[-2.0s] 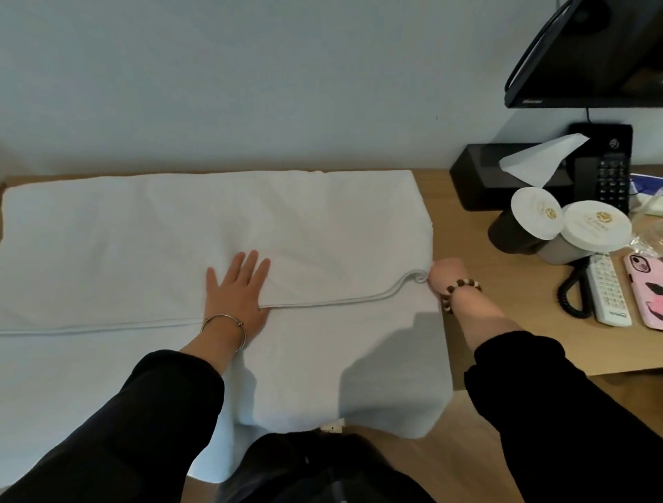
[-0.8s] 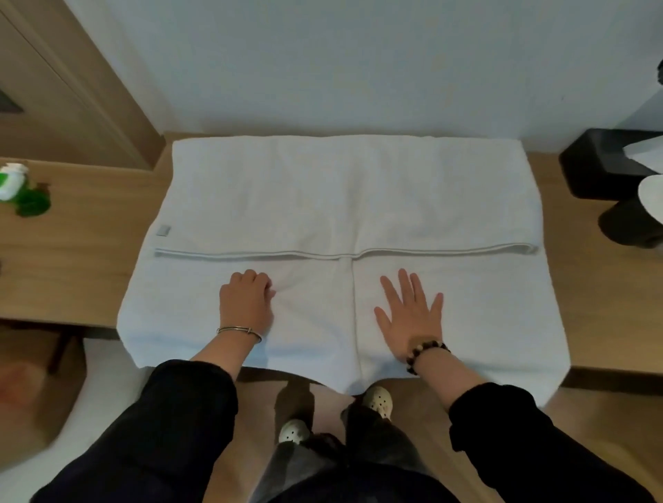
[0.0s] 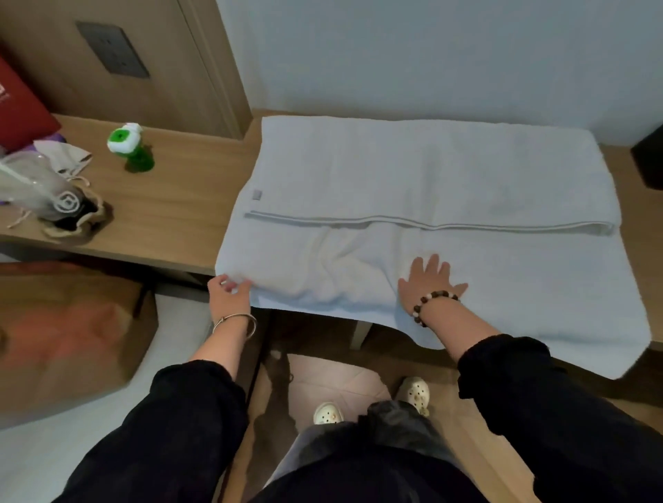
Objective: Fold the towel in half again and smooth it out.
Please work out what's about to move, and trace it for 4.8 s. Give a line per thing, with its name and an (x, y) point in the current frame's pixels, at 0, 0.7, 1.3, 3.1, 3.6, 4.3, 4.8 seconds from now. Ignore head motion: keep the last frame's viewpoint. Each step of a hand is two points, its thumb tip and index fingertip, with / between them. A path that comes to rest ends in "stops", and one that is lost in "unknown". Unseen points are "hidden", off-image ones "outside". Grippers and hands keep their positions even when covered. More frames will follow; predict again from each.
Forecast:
white towel: (425, 228) (414, 230) (418, 228) (435, 200) (418, 224) (423, 208) (427, 206)
left hand: (250, 281)/(227, 277) (206, 276)/(205, 283) (344, 285)/(350, 279) (323, 143)/(342, 144) (299, 242)/(308, 243) (306, 248)/(312, 245) (246, 223)/(248, 222)
right hand: (405, 278)/(420, 256) (403, 272)/(420, 252) (447, 286)/(448, 288) (629, 143)/(639, 119) (524, 277)/(552, 281) (551, 283)/(546, 281) (363, 271)/(370, 240)

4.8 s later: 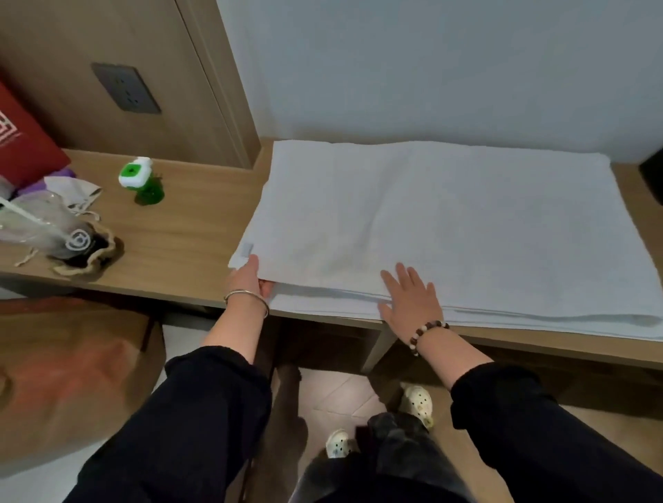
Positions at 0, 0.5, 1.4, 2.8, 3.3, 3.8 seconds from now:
white towel: (443, 233) (439, 233) (431, 235) (425, 220) (427, 221) (441, 220)
left hand: (259, 255)/(261, 253) (252, 287)/(246, 305) (385, 317)/(390, 283) (452, 294)/(488, 262) (505, 307)/(540, 273) (538, 314)/(566, 288)
right hand: (380, 300)/(384, 268) (416, 276)/(401, 250) (446, 313)/(451, 275) (574, 307)/(579, 266) outside outside

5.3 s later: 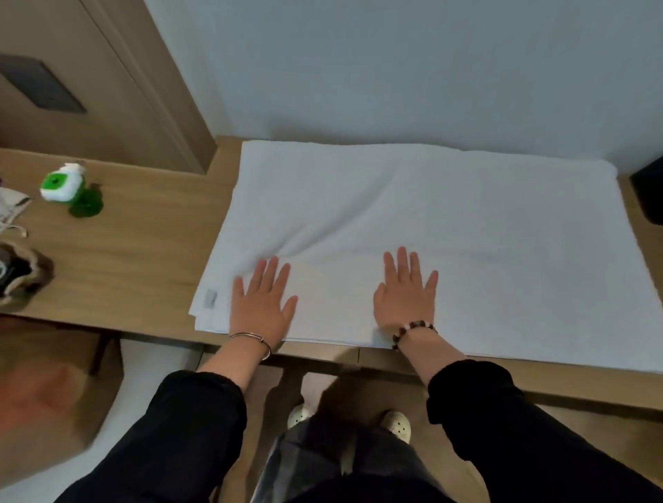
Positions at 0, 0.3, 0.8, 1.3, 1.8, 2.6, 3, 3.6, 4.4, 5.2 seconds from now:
white towel: (430, 249) (402, 251) (390, 245) (376, 235) (321, 237) (309, 240) (309, 240) (310, 239) (361, 243) (369, 248)
left hand: (291, 294)/(281, 261) (271, 303)/(270, 272) (241, 235)/(239, 235) (254, 177)/(253, 183) (255, 171)/(249, 172) (264, 184)/(259, 189) (263, 192)/(262, 189) (245, 205)/(241, 207) (227, 263)/(212, 276) (210, 293)/(222, 291)
right hand: (384, 283)/(392, 252) (301, 268)/(310, 238) (310, 259)/(318, 243) (296, 167)/(290, 159) (283, 153)/(272, 140) (268, 130)/(268, 137) (264, 133)/(262, 140) (264, 151)/(275, 146) (265, 199)/(277, 178) (262, 259)/(260, 270)

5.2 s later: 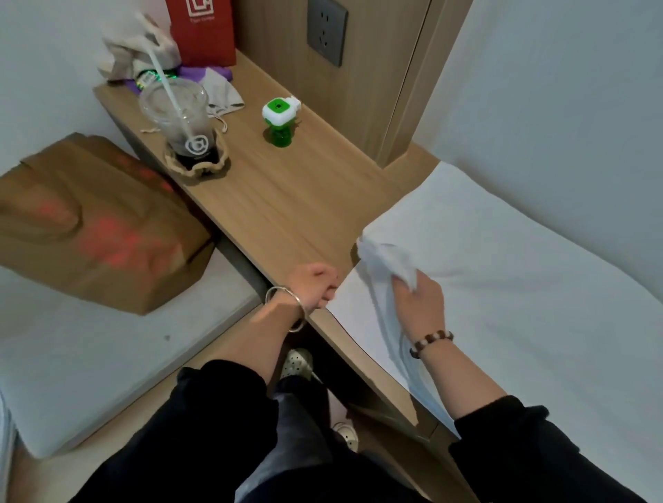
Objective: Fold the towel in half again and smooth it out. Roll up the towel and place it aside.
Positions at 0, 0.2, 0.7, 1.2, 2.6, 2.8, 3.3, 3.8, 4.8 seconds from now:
white towel: (523, 342) (528, 343) (528, 344) (518, 345) (569, 363) (568, 363) (550, 359) (530, 351) (519, 358)
left hand: (335, 273)/(344, 277) (360, 290)/(341, 294) (335, 284)/(324, 296) (313, 281)/(324, 282) (447, 211)/(438, 187) (443, 175)/(420, 176) (452, 186)/(456, 161) (490, 255)/(504, 231) (601, 354)/(616, 323)
right hand: (400, 275)/(392, 284) (414, 280)/(411, 295) (426, 273)/(416, 268) (398, 293)/(402, 265) (494, 277)/(520, 259) (490, 276)/(515, 260) (493, 279)/(516, 262) (534, 273)/(553, 256) outside

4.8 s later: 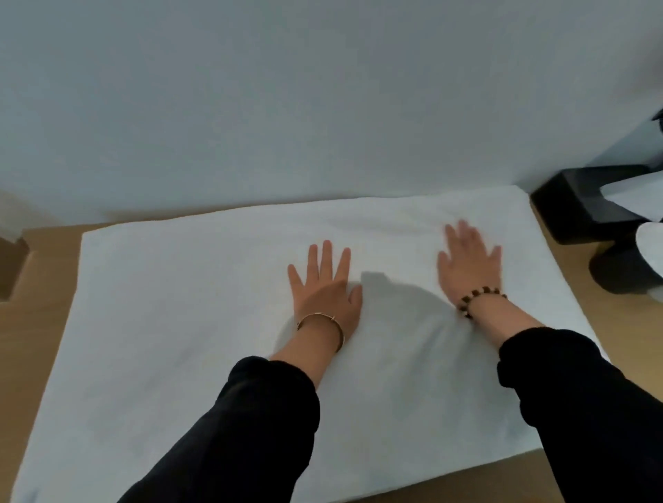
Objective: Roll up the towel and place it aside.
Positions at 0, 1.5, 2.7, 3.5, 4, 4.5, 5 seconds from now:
white towel: (316, 337) (314, 336) (344, 349) (331, 363) (391, 359) (402, 347) (326, 401)
left hand: (353, 282)/(343, 245) (380, 298)/(376, 260) (42, 491)/outside (45, 412)/(40, 414) (416, 327)/(401, 292) (411, 422)/(418, 384) (237, 426)/(253, 434)
right hand: (443, 254)/(451, 227) (521, 323)/(540, 298) (203, 438)/(211, 381) (200, 410)/(203, 375) (501, 289)/(477, 285) (489, 362)/(483, 352) (367, 463)/(368, 478)

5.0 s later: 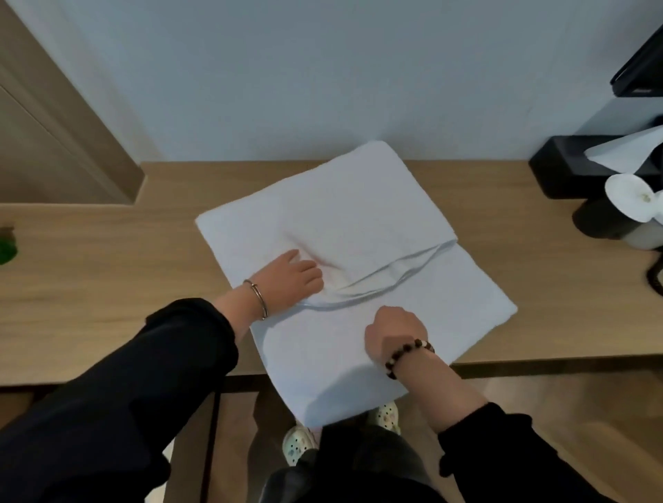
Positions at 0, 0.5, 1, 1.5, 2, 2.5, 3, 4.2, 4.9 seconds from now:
white towel: (352, 275) (338, 246) (343, 250) (345, 250) (342, 252) (342, 257) (341, 258) (349, 246) (346, 232)
left hand: (290, 287)/(301, 291) (275, 225)/(282, 221) (297, 249)/(279, 254) (270, 253)/(278, 243) (255, 297)/(271, 286) (265, 287)/(271, 290) (279, 290)/(284, 270) (243, 253)/(274, 219) (269, 298)/(302, 266)
right hand: (379, 318)/(379, 329) (356, 249)/(364, 224) (371, 250)/(367, 231) (385, 258)/(368, 243) (406, 270)/(399, 269) (432, 264)/(417, 262) (409, 270)/(412, 262) (456, 244)/(435, 204) (440, 285)/(404, 251)

